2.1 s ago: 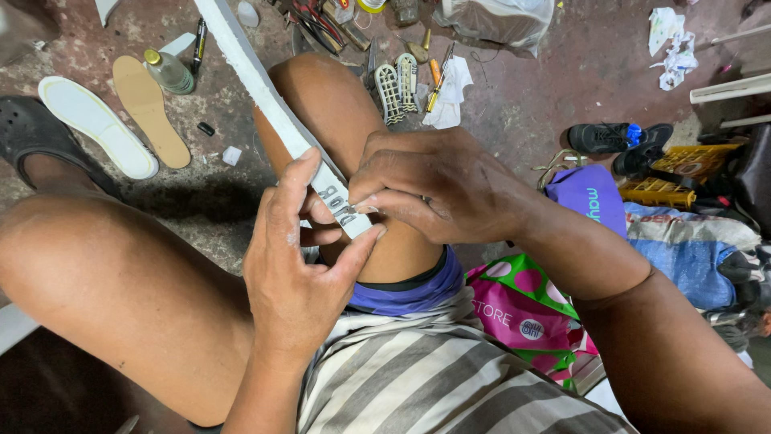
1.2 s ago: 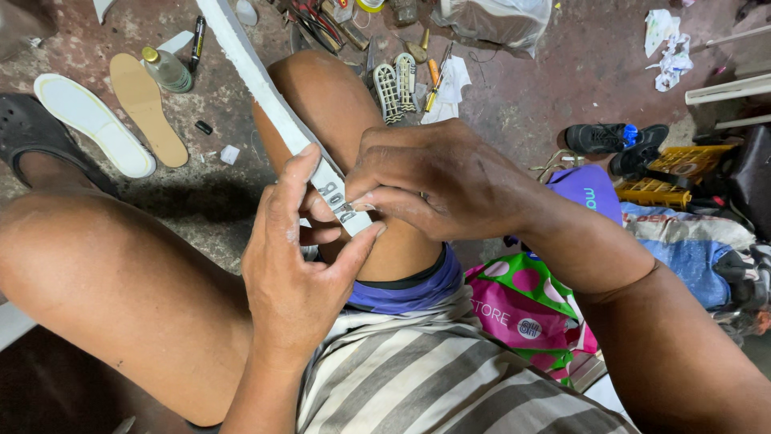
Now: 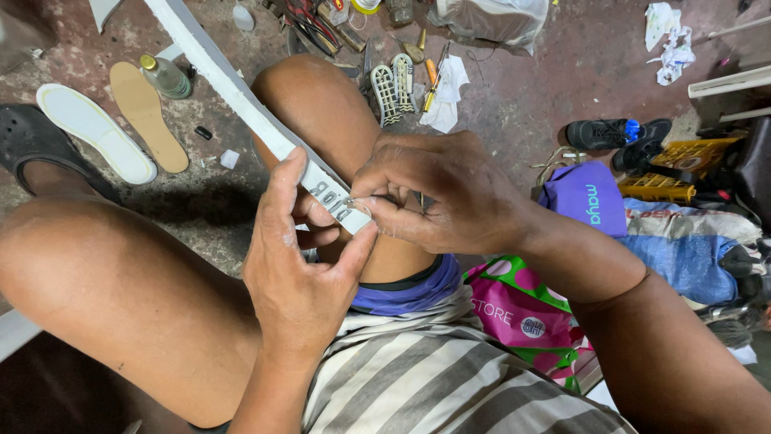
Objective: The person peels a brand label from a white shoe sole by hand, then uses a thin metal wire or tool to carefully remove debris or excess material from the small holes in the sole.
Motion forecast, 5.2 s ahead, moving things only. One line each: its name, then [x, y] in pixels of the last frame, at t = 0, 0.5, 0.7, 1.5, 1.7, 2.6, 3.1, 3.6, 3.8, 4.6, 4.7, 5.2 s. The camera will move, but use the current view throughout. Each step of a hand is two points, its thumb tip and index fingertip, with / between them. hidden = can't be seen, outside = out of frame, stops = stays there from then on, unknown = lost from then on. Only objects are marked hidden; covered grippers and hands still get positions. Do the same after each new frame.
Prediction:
white shoe sole with DIOR lettering: [251, 111] [248, 110] [248, 111] [245, 106] [243, 107] [249, 111] [230, 110] [216, 115] stops
left hand: [371, 227]/[294, 153] [371, 226]/[294, 152] [372, 225]/[295, 152] [374, 223]/[289, 153] [373, 224]/[288, 154] [380, 228]/[294, 152] [358, 241]/[326, 154] [363, 234]/[322, 156] stops

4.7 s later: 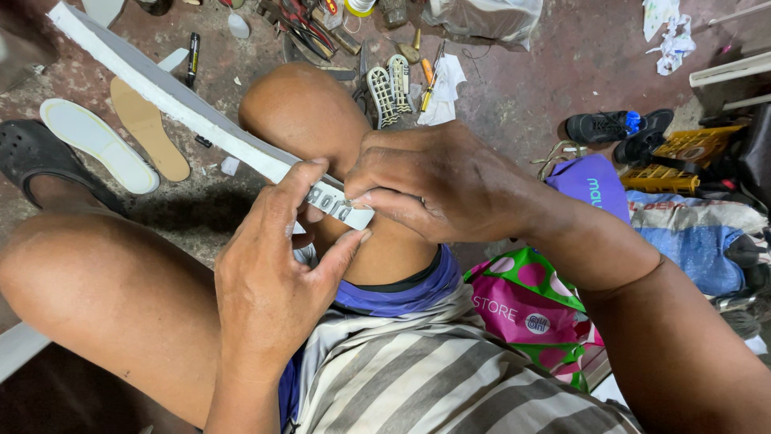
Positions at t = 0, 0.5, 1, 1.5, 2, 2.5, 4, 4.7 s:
white shoe sole with DIOR lettering: [211, 123] [210, 123] [213, 133] [208, 161] [205, 163] [203, 170] [208, 167] [213, 172]
left hand: [362, 235]/[316, 159] [361, 236]/[316, 163] [365, 234]/[314, 163] [372, 226]/[305, 174] [370, 225]/[304, 176] [370, 224]/[308, 182] [372, 224]/[306, 178] [370, 218]/[299, 176]

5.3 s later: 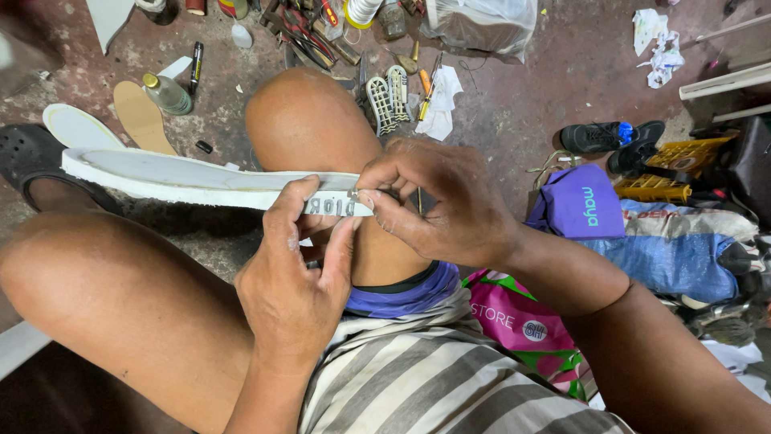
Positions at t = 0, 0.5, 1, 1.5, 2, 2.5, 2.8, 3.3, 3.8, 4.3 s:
white shoe sole with DIOR lettering: [219, 186] [228, 204] [232, 208] [234, 209] [240, 214] [240, 212] [248, 207] [298, 162] [281, 160] [269, 172]
small thin metal tool: [353, 194] [355, 195] [357, 191] [357, 192] [358, 191] [355, 191] [388, 164] hidden hidden hidden
left hand: [355, 217]/[307, 181] [355, 215]/[306, 189] [355, 212]/[309, 190] [354, 210]/[303, 190] [354, 208]/[303, 190] [350, 206]/[300, 184] [348, 206]/[290, 188] [313, 203]/[261, 165] [289, 193]/[266, 184] [279, 195]/[260, 200]
right hand: [370, 198]/[371, 182] [368, 204]/[374, 186] [370, 200]/[375, 186] [369, 202]/[376, 189] [367, 201]/[372, 191] [367, 201]/[373, 194] [404, 166]/[412, 160] [306, 43]/[319, 35] [271, 85]/[284, 68] [233, 116]/[238, 97]

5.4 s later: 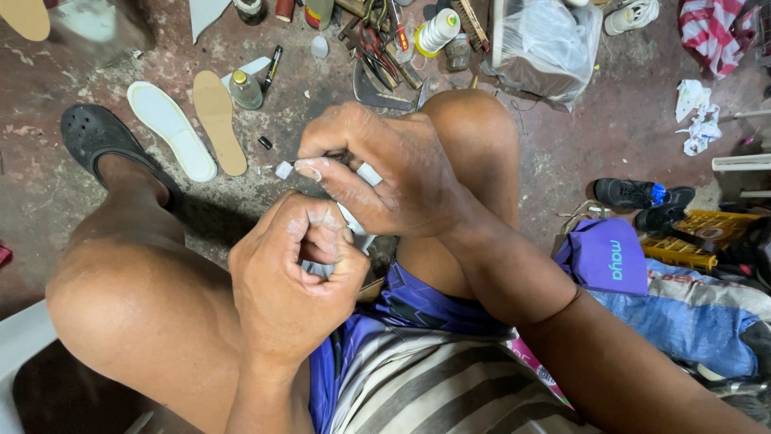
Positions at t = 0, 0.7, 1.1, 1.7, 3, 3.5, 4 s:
white shoe sole with DIOR lettering: [354, 222] [362, 232] [361, 233] [359, 231] [364, 217] [361, 213] [373, 213]
left hand: [343, 230]/[332, 227] [344, 237]/[336, 233] [344, 249]/[341, 242] [340, 244]/[334, 240] [354, 228]/[339, 220] [347, 229]/[332, 218] [380, 235]/[353, 216]
right hand: [304, 167]/[316, 146] [307, 162]/[319, 149] [315, 165]/[322, 158] [322, 152]/[328, 146] [321, 139]/[333, 131] [336, 135]/[347, 127] [353, 122]/[362, 118]

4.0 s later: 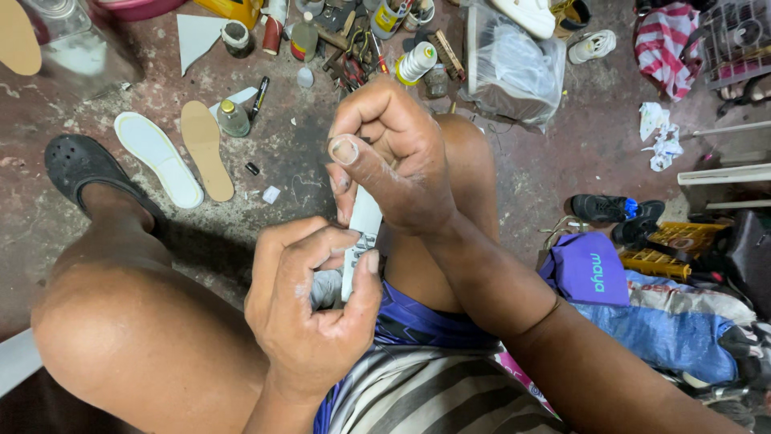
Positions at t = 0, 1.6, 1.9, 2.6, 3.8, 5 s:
white shoe sole with DIOR lettering: [363, 231] hidden hidden [260, 288] [297, 252] [309, 248]
small thin metal tool: hidden hidden hidden hidden [258, 168] [347, 233]
left hand: [369, 252]/[343, 235] [342, 184]/[345, 185] [341, 157]/[346, 161] [230, 296]/[234, 234] [322, 276]/[274, 206] [334, 268]/[280, 207]

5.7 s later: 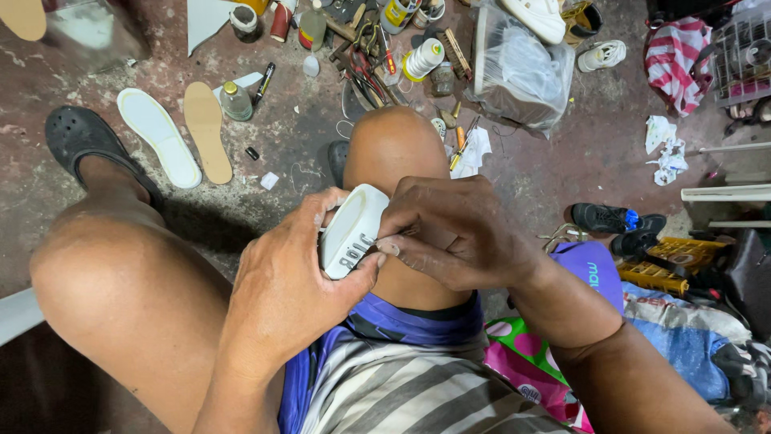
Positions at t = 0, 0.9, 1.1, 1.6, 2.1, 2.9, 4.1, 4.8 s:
white shoe sole with DIOR lettering: [353, 231] [350, 234] [349, 233] [348, 233] [348, 231] [349, 233] [372, 244] [395, 223]
small thin metal tool: [372, 245] [369, 236] [366, 236] [363, 234] [364, 232] [367, 235] [372, 188] [411, 197]
left hand: [375, 257]/[349, 200] [373, 263]/[346, 204] [373, 262]/[345, 204] [371, 264]/[343, 205] [371, 259]/[342, 204] [373, 262]/[344, 206] [391, 267]/[372, 204] [388, 252]/[376, 232]
right hand: [387, 246]/[387, 235] [382, 238]/[382, 227] [380, 239]/[379, 226] [378, 237]/[375, 224] [380, 238]/[376, 223] [382, 238]/[376, 223] [388, 188]/[392, 180] [418, 199]/[428, 191]

